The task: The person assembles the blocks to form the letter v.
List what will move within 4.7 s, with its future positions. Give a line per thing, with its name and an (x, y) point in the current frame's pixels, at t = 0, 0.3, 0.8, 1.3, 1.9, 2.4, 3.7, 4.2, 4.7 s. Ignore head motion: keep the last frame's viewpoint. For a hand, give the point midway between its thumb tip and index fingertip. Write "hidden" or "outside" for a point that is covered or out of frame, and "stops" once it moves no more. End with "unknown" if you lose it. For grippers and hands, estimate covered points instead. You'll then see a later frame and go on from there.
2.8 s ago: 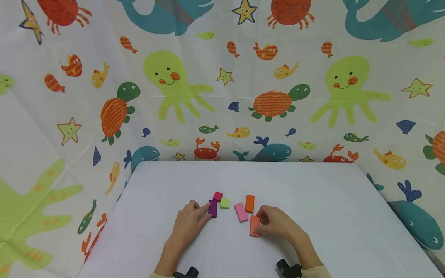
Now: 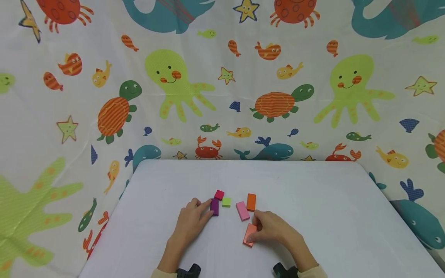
purple rectangular block: (215, 207) (215, 207) (215, 205) (215, 206) (213, 209) (213, 211) (216, 220) (216, 220) (220, 221)
left hand: (208, 208) (209, 206) (209, 202) (210, 204) (207, 207) (206, 210) (209, 220) (209, 221) (214, 221)

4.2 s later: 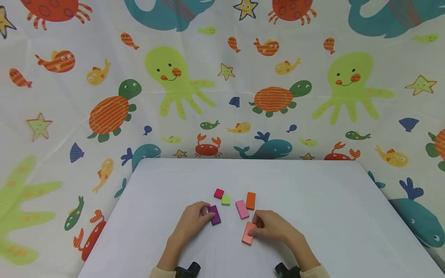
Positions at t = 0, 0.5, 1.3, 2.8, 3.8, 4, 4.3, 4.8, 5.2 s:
purple rectangular block: (215, 215) (220, 214) (226, 223) (240, 234) (235, 227) stops
left hand: (208, 212) (212, 213) (221, 222) (234, 234) (229, 227) stops

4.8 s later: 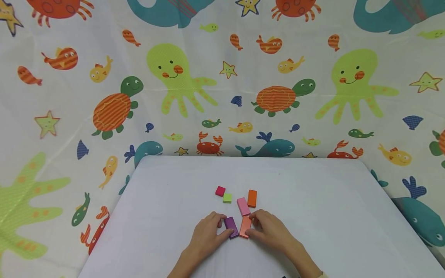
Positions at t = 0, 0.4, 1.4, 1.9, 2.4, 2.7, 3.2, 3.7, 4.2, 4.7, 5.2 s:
left hand: (226, 227) (226, 226) (225, 210) (227, 208) (227, 213) (228, 220) (230, 227) stops
right hand: (244, 227) (246, 224) (245, 213) (246, 208) (243, 210) (243, 211) (245, 209) (241, 207) stops

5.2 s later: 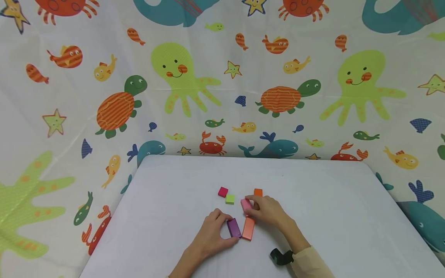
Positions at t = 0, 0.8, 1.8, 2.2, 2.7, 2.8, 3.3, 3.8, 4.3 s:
right hand: (242, 207) (245, 206) (251, 208) (253, 208) stops

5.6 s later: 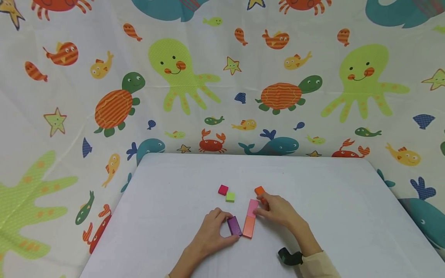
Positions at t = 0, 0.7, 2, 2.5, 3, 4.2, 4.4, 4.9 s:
lime green cube: (230, 197) (230, 197) (230, 197) (230, 197) (231, 196) (238, 194) (241, 193) (244, 193)
right hand: (252, 207) (251, 216) (236, 199) (230, 197) (229, 199) (236, 196) (238, 196) (242, 196)

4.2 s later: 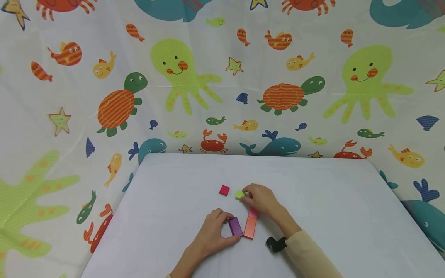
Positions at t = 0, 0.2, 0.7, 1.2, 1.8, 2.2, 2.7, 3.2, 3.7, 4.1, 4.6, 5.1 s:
lime green cube: (240, 195) (242, 194) (245, 194) (248, 194) (248, 193) (250, 192) (256, 193) stops
right hand: (238, 197) (240, 197) (244, 197) (246, 196) (246, 196) (249, 195) (255, 196) stops

